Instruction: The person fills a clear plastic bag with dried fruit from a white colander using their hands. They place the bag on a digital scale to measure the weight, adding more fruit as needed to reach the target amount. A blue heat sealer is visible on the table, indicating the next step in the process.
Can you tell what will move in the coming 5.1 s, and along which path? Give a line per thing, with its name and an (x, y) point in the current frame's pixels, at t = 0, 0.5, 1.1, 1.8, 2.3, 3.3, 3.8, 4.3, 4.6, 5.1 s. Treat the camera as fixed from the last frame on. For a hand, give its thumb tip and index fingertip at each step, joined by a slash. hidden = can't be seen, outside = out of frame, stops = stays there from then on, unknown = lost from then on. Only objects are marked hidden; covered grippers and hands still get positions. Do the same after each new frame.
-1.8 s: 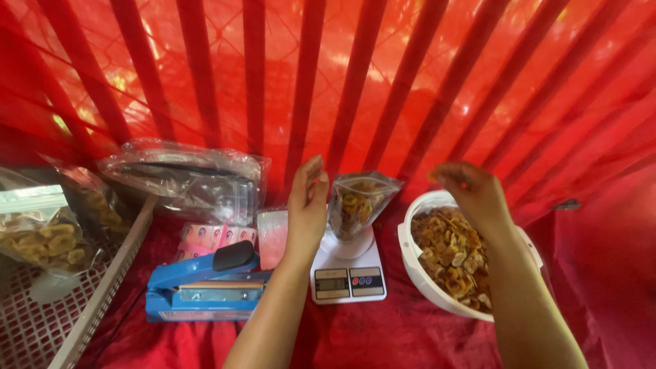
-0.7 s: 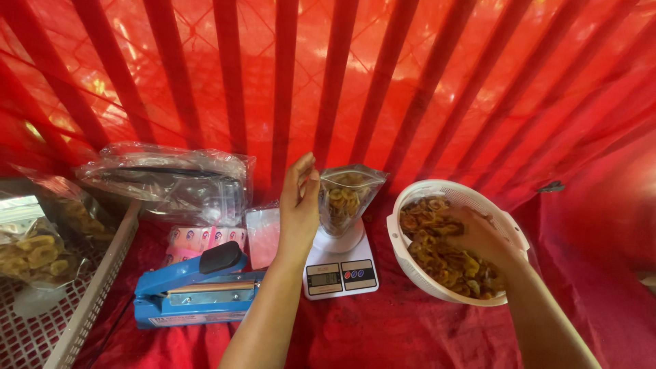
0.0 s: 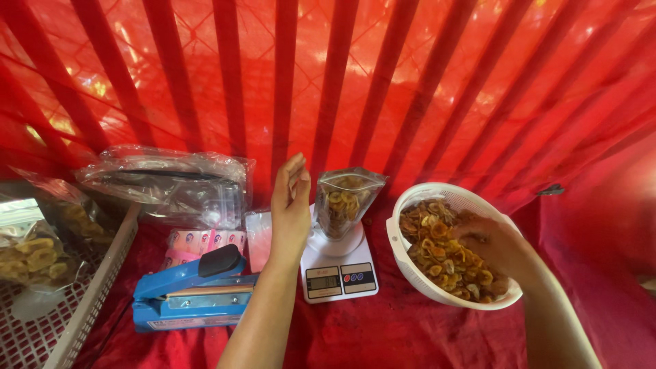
dried banana chip: hidden hidden (425, 208) (411, 219) (387, 177) hidden hidden hidden hidden hidden
left hand: (305, 174)/(301, 155) (303, 174)/(299, 155) (393, 219)/(393, 205) (400, 225)/(407, 229) (408, 264)/(413, 242) (307, 192)/(301, 168) (323, 199)/(318, 172) (316, 192)/(309, 168) stops
right hand: (459, 241)/(450, 230) (463, 212)/(457, 208) (433, 206)/(425, 203) (426, 215)/(418, 213) (403, 177)/(398, 163) (457, 233)/(457, 227) (394, 167)/(392, 158) (432, 215)/(430, 211) (445, 213)/(441, 207) (426, 165)/(424, 154)

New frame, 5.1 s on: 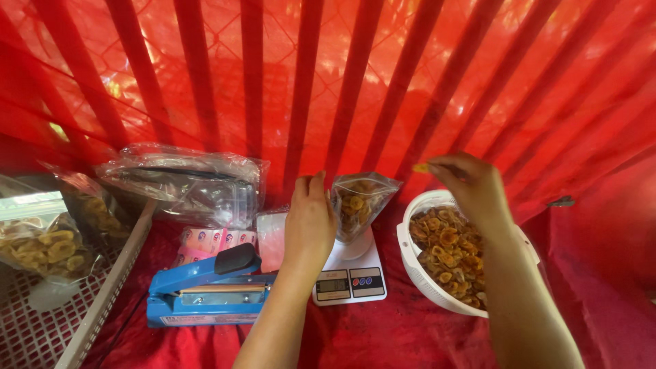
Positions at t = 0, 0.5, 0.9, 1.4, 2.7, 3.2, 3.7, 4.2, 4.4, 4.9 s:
right hand: (433, 170)/(431, 160) (447, 230)/(455, 206) (460, 252)/(457, 233) (447, 262)/(448, 255) (448, 227)/(441, 222) (457, 207)/(449, 201) (399, 161)/(390, 150) (443, 193)/(440, 186) (449, 217)/(441, 209) (431, 167)/(429, 163)

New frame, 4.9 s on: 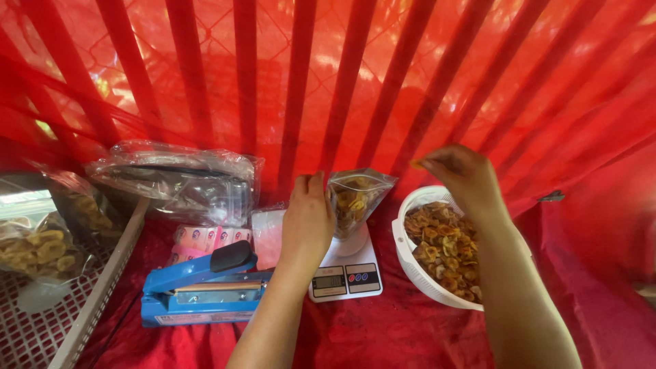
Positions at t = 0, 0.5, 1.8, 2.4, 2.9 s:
right hand: (428, 165)/(426, 160) (456, 216)/(462, 204) (458, 255)/(464, 251) (435, 177)/(437, 168) (448, 201)/(449, 188)

